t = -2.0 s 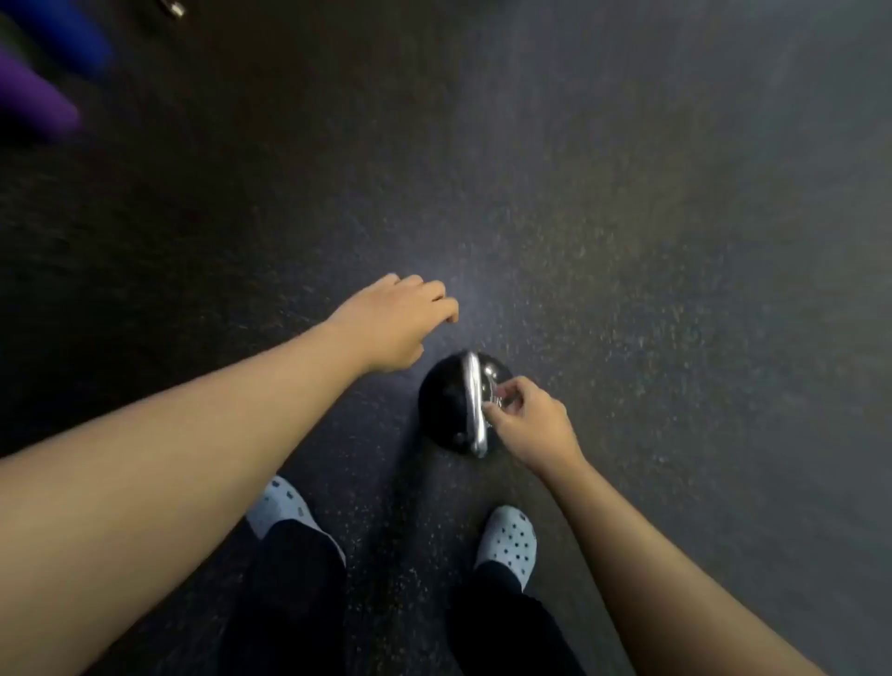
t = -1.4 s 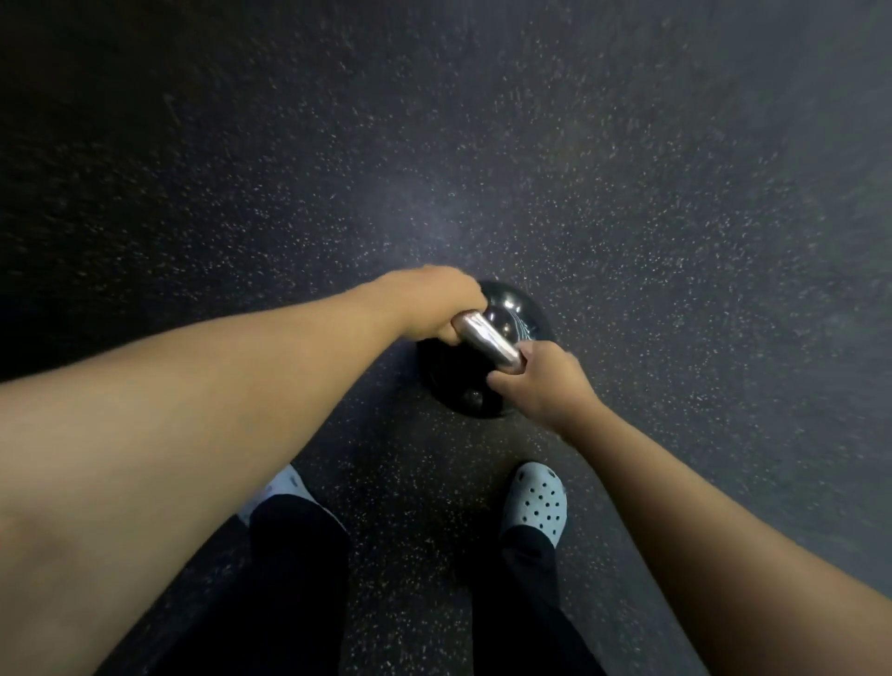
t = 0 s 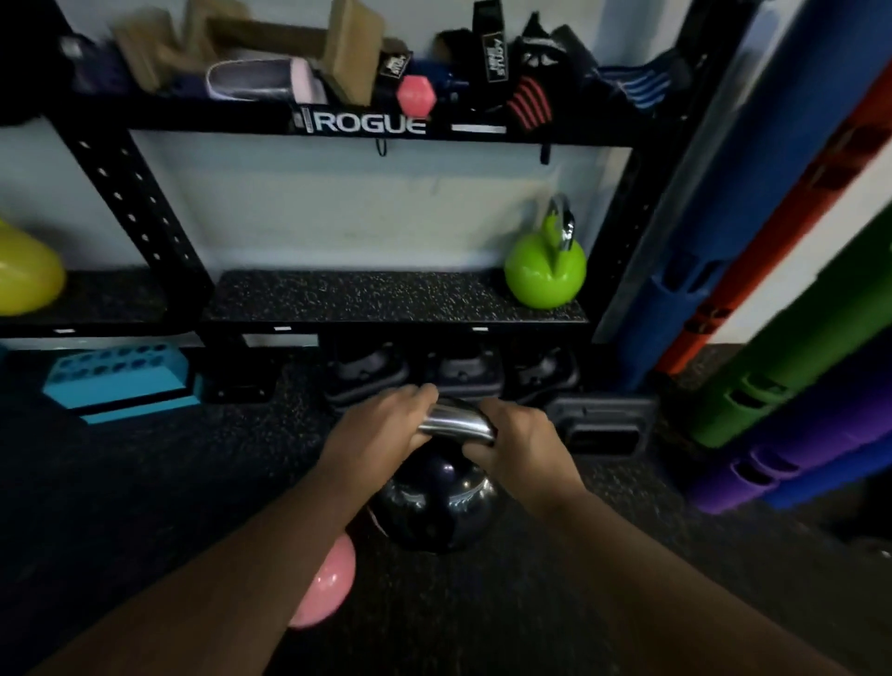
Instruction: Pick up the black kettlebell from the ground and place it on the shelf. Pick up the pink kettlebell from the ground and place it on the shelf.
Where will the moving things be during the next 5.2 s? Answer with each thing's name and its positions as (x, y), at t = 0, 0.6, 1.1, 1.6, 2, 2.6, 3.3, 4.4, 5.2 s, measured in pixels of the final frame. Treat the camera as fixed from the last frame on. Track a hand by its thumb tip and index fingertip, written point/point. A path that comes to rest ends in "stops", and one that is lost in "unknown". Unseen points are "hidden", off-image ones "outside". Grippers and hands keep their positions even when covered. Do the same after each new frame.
black kettlebell: (438, 485) (432, 303) (449, 267) (447, 272) (439, 265) (454, 260) stops
pink kettlebell: (322, 580) (322, 580) (322, 580) (322, 580) (322, 580) (322, 580) (313, 572) (297, 356) (296, 246)
left hand: (430, 432)/(426, 414) (406, 255)/(407, 231) (430, 215)/(433, 203) (429, 216)/(429, 201) (385, 238)/(387, 203) (251, 397)/(286, 391) (282, 531)/(286, 531) (263, 321)/(257, 319) (286, 219)/(285, 206)
right hand: (471, 444)/(475, 428) (440, 255)/(440, 240) (462, 220)/(461, 215) (456, 216)/(460, 210) (421, 211)/(422, 195) (306, 409)/(316, 405) (267, 581)/(283, 584) (291, 326)/(301, 325) (315, 218)/(313, 210)

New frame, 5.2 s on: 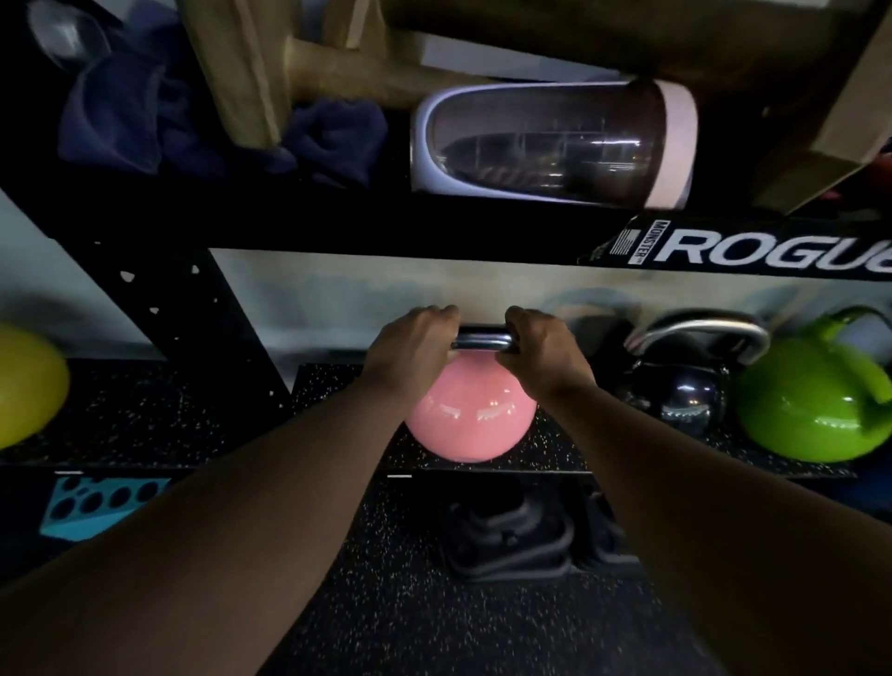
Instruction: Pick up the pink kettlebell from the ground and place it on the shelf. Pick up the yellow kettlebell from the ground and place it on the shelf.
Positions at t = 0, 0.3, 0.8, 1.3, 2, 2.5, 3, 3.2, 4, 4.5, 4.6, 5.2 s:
yellow kettlebell: hidden hidden hidden hidden outside outside outside outside outside outside outside (102, 428)
left hand: (450, 348)/(449, 324) (464, 325)/(462, 306) (435, 340)/(432, 296) (43, 607)/(48, 544) unknown
right hand: (505, 352)/(511, 345) (517, 336)/(521, 329) (477, 337)/(475, 297) (122, 562)/(113, 524) unknown

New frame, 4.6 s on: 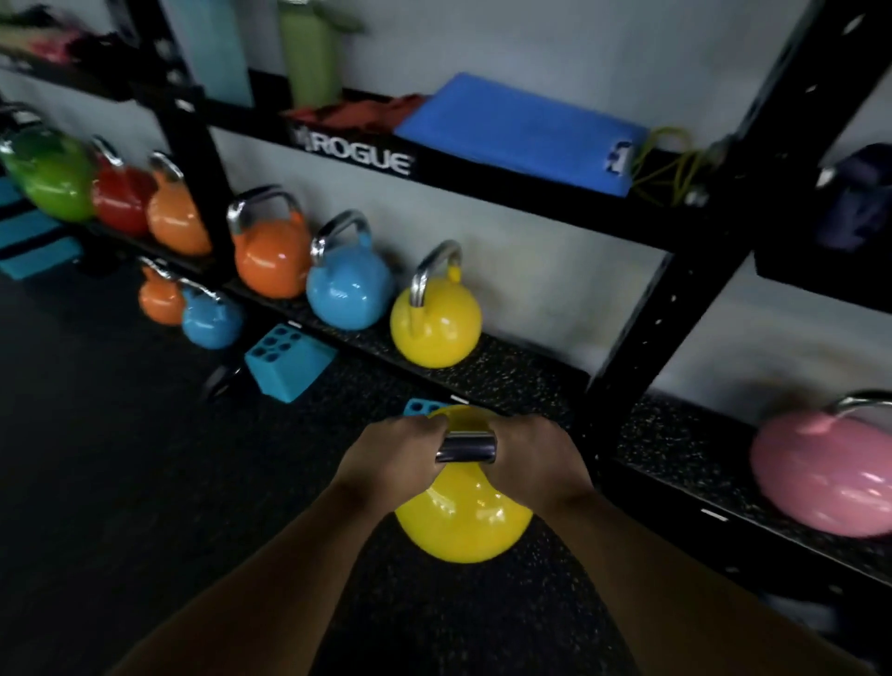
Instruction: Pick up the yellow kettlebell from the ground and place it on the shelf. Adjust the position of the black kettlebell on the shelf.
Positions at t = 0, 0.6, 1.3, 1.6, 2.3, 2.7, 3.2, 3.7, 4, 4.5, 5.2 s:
yellow kettlebell: (464, 488) (522, 371) (530, 355) stops
left hand: (441, 452)/(442, 432) (502, 324)/(510, 310) (530, 299)/(531, 286) (531, 302)/(534, 281) (710, 402)/(714, 397) outside outside outside outside outside outside
right hand: (490, 453)/(488, 441) (548, 327)/(552, 318) (559, 310)/(564, 303) (550, 309)/(565, 294) (802, 426)/(798, 415) outside outside outside outside outside outside

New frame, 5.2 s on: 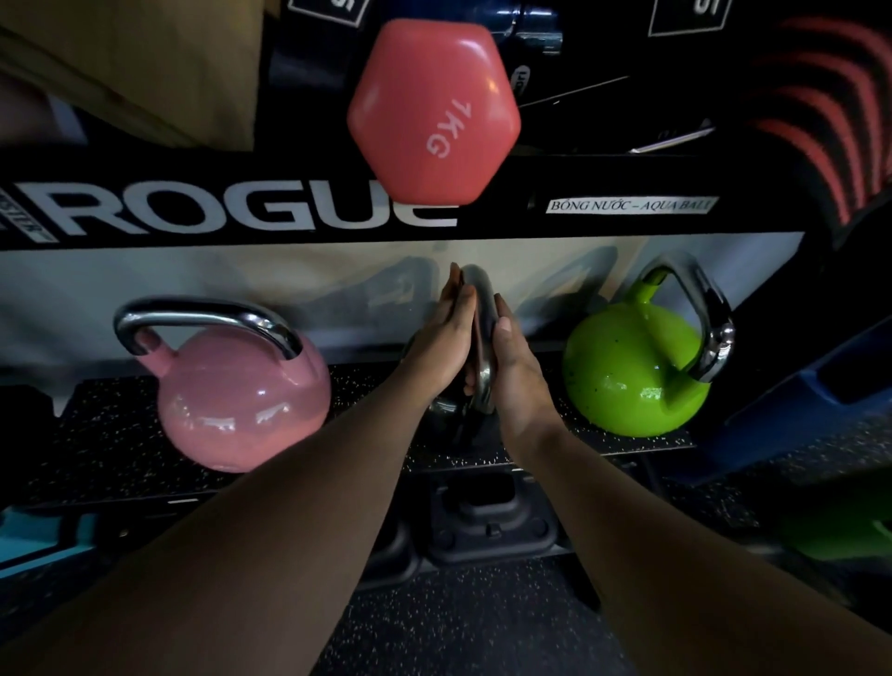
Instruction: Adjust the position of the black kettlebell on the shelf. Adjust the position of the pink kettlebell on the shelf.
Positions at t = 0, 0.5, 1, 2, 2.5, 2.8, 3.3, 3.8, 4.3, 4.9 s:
black kettlebell: (467, 383) (468, 383) (474, 381) (509, 370) stops
left hand: (475, 280)/(460, 259) (472, 282)/(458, 260) (464, 321)/(454, 298) (137, 318)/(120, 336) (156, 294)/(172, 291) (154, 275)/(169, 263) (174, 281)/(198, 269) (162, 277)/(199, 268) (145, 273)/(186, 262) (166, 282)/(192, 265)
right hand: (501, 319)/(490, 293) (503, 317)/(493, 292) (497, 320)/(491, 308) (182, 325)/(246, 302) (197, 368)/(215, 329) (129, 372)/(159, 335) (150, 348)/(175, 308) (154, 356)/(186, 311) (157, 363)/(184, 313) (143, 363)/(178, 312)

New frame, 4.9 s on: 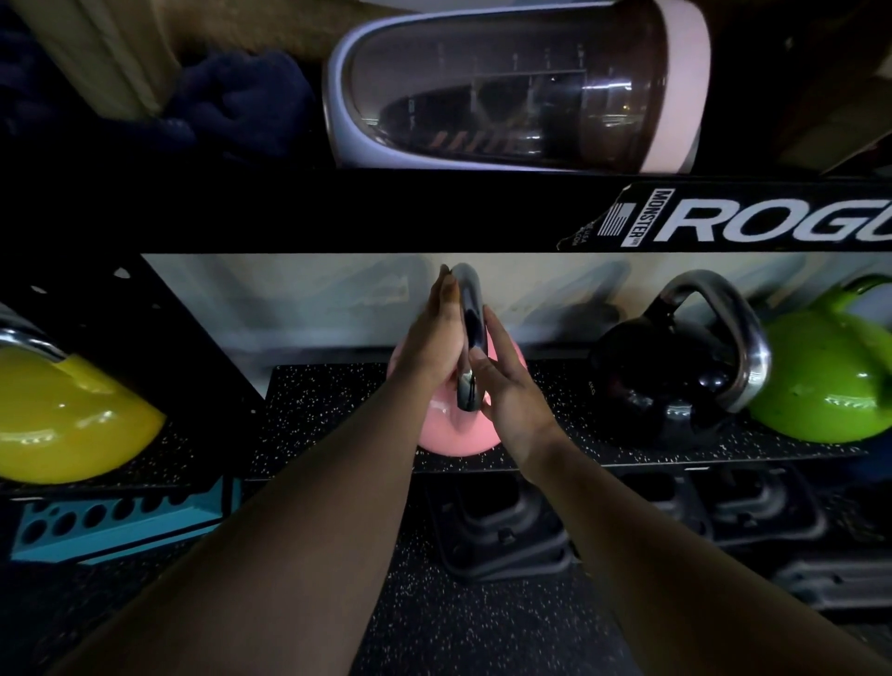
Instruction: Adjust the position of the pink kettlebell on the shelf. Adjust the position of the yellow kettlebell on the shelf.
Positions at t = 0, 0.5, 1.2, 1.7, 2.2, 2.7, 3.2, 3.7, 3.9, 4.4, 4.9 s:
yellow kettlebell: (71, 411) (71, 411) (71, 411) (90, 402) (116, 406) (119, 406) (114, 403) (117, 399) stops
left hand: (449, 278)/(446, 263) (440, 322)/(435, 312) outside/(0, 405) outside outside outside outside outside outside outside/(10, 290) outside/(1, 280)
right hand: (468, 351)/(479, 306) (468, 348)/(474, 313) (66, 413)/(92, 385) outside outside outside outside outside outside outside outside

